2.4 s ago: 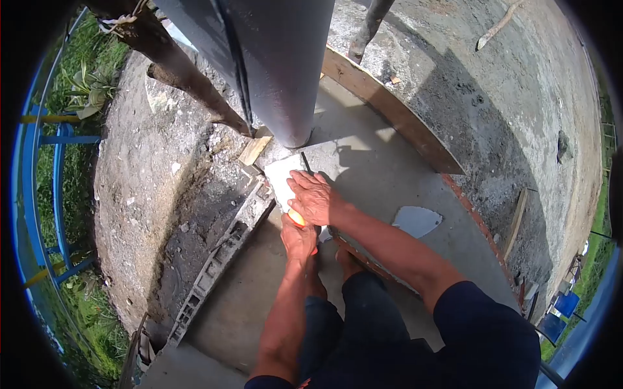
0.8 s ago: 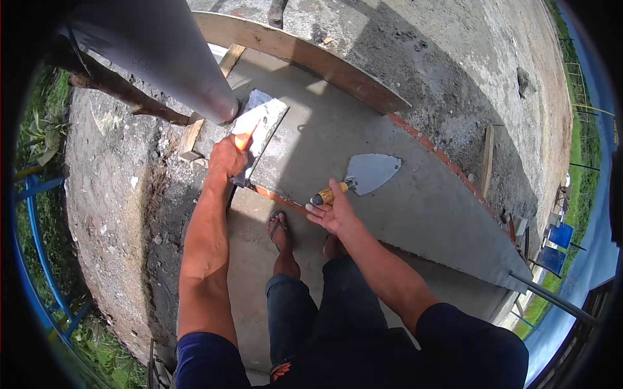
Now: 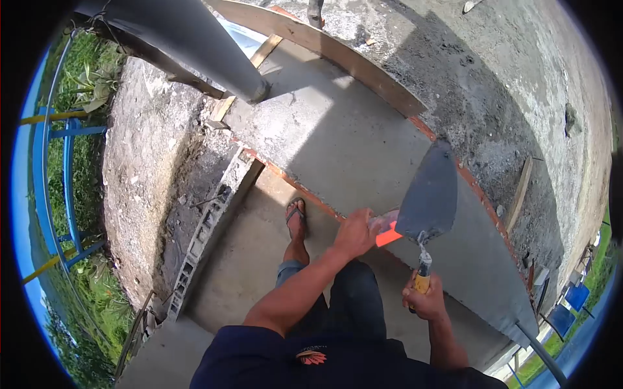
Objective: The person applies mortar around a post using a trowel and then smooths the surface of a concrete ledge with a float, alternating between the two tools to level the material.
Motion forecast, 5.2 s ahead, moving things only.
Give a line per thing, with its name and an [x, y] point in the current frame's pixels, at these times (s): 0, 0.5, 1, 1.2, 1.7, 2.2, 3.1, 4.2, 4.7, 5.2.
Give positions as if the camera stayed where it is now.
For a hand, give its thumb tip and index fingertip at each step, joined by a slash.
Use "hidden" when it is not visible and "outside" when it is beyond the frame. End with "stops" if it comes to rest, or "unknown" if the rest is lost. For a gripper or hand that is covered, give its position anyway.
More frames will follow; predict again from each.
rectangular steel float with orange handle: [387, 230] [312, 202] stops
pointed trowel with yellow handle: [428, 209] [250, 168] [249, 150] [252, 152] [246, 143] [254, 153] [233, 151] [275, 133] [269, 129] [270, 152]
left hand: [382, 224]/[370, 218] [264, 203]/[267, 212] [262, 163]/[267, 175] [268, 163]/[270, 175] [256, 166]/[258, 177] [261, 181]/[262, 190] [227, 184]/[216, 189] [323, 142]/[328, 135] [316, 143]/[313, 149] [314, 154]/[312, 158]
right hand: [403, 292]/[413, 279] [274, 206]/[275, 186] [243, 136]/[241, 121] [245, 139]/[243, 126] [243, 133]/[241, 116] [250, 145]/[252, 127] [246, 150]/[247, 131] [273, 139]/[265, 126] [261, 141]/[257, 123] [268, 162]/[263, 145]

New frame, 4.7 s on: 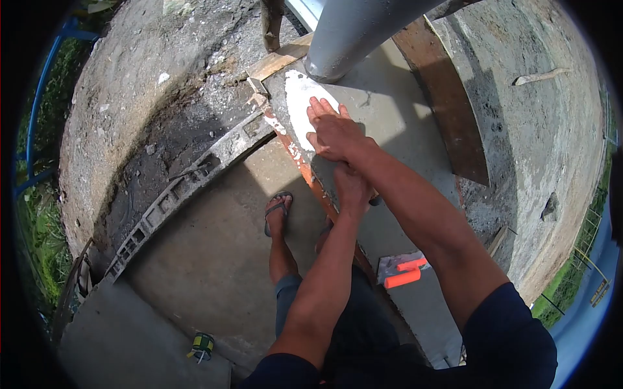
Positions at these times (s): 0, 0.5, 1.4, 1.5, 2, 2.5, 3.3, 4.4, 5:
pointed trowel with yellow handle: [314, 119] [311, 152] [294, 122] [296, 122] [317, 136] [303, 126] [308, 124] [292, 133] [306, 164]
left hand: [371, 165]/[361, 167] [382, 188]/[374, 188] [318, 173]/[319, 184] [333, 172]/[333, 185] [379, 174]/[371, 176] [368, 170]/[357, 173] [365, 158]/[360, 162] [304, 192]/[305, 192] [300, 226]/[297, 227]
right hand: [311, 135]/[311, 108] [316, 169]/[312, 142] [283, 131]/[293, 108] [288, 135]/[295, 112] [319, 151]/[311, 128] [303, 140]/[297, 120] [311, 131]/[301, 115] [290, 141]/[288, 119] [306, 180]/[309, 153]

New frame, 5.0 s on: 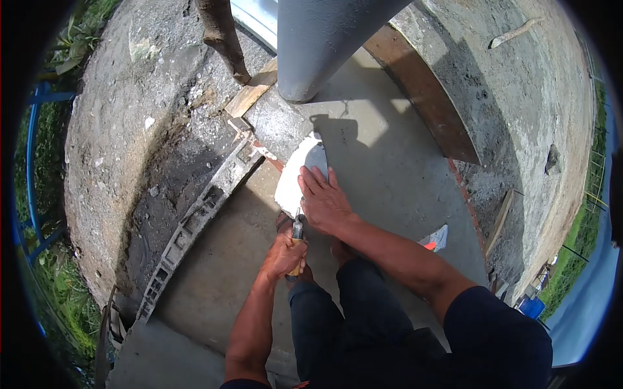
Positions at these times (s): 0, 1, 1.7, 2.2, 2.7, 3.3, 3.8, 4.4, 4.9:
rectangular steel float with orange handle: [433, 241] [433, 241] [433, 241] [433, 241] [433, 241] [431, 251] [482, 283] [386, 173] [380, 140]
pointed trowel with yellow handle: [301, 185] [269, 164] [305, 156] [295, 173] [319, 190] [367, 217] [431, 263] [437, 264] [437, 264]
left hand: [307, 242]/[305, 244] [260, 225]/[251, 222] [352, 199]/[346, 204] [352, 199]/[342, 202] [299, 245]/[290, 236] [346, 251]/[339, 238] [425, 280]/[416, 270] [365, 188]/[352, 181] [361, 152]/[349, 140]
right hand: [304, 199]/[302, 173] [280, 178]/[278, 152] [303, 168]/[291, 146] [299, 184]/[290, 162] [373, 233]/[376, 204] [418, 254]/[412, 258] [465, 295]/[464, 295] [415, 314]/[415, 291] [401, 293]/[403, 280]

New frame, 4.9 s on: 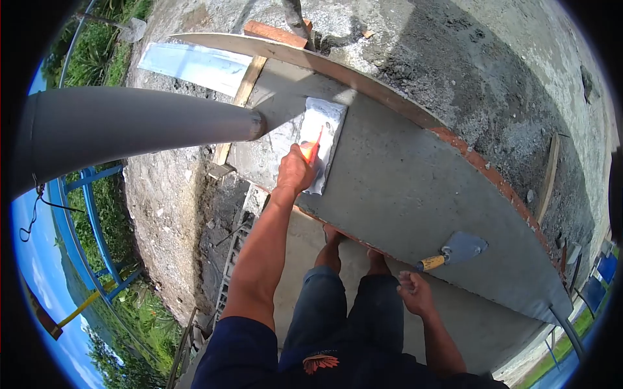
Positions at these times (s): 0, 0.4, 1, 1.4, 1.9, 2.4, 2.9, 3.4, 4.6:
rectangular steel float with orange handle: [318, 146] [293, 122] [299, 120] [302, 116] [368, 178] [351, 115] [344, 111] [412, 173] [305, 90]
left hand: [310, 162]/[299, 154] [299, 130]/[282, 133] [285, 137]/[279, 126] [285, 123]/[282, 119] [345, 195]/[342, 182] [335, 103]/[334, 99] [333, 91]/[331, 91] [407, 155]/[408, 156] [331, 77]/[324, 82]
right hand: [398, 289]/[402, 275] [404, 288]/[409, 274] [408, 292]/[411, 279] [399, 297]/[402, 284] [396, 304]/[399, 290] [396, 301]/[401, 287] [379, 302]/[383, 289] [385, 304]/[389, 290] [404, 306]/[407, 291]

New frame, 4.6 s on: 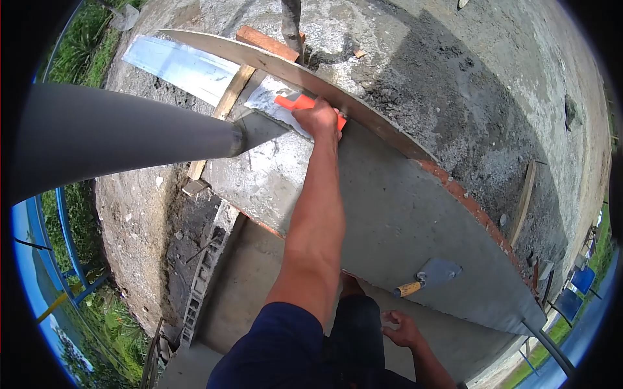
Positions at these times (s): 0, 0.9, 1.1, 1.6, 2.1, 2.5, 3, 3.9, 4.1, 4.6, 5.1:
rectangular steel float with orange handle: [290, 107] [294, 169] [283, 225] [253, 171] [325, 241] [296, 203] [293, 213] [285, 221] [285, 222] [303, 227] [307, 220]
left hand: [322, 98]/[313, 103] [321, 168]/[312, 169] [306, 241]/[298, 234] [235, 182]/[232, 173] [304, 247]/[300, 241] [277, 217]/[274, 211] [281, 230]/[276, 223] [274, 243]/[269, 235] [274, 240]/[268, 233] [295, 246]/[287, 239] [304, 236]/[299, 230]
right hand: [381, 330]/[384, 316] [377, 340]/[377, 324] [376, 344]/[376, 329] [363, 341]/[364, 324] [347, 344]/[345, 328] [373, 342]/[371, 329] [393, 343]/[389, 332] [394, 342]/[389, 332] [391, 342]/[386, 331] [393, 339]/[388, 329] [402, 337]/[397, 327]

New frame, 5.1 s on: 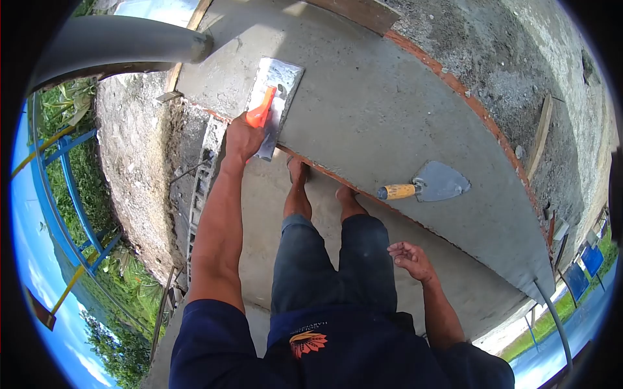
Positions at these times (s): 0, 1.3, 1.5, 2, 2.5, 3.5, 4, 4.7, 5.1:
rectangular steel float with orange handle: [270, 105] [218, 74] [243, 83] [224, 73] [272, 83] [430, 112] [428, 182] [469, 238] [330, 107]
pointed trowel with yellow handle: [432, 184] [432, 184] [432, 184] [432, 184] [432, 186] [411, 318] [408, 313] [389, 318] [404, 307]
left hand: [266, 121]/[263, 118] [209, 88]/[207, 81] [234, 99]/[235, 90] [218, 87]/[218, 80] [258, 99]/[260, 95] [421, 123]/[418, 121] [418, 199]/[415, 189] [460, 246]/[458, 234] [332, 114]/[323, 113]
right hand: [396, 262]/[391, 248] [416, 201]/[396, 199] [407, 216]/[388, 211] [410, 226]/[390, 218] [414, 169]/[405, 169] [396, 317]/[395, 319] [390, 320]/[388, 323] [369, 327]/[369, 330] [390, 328]/[392, 330]

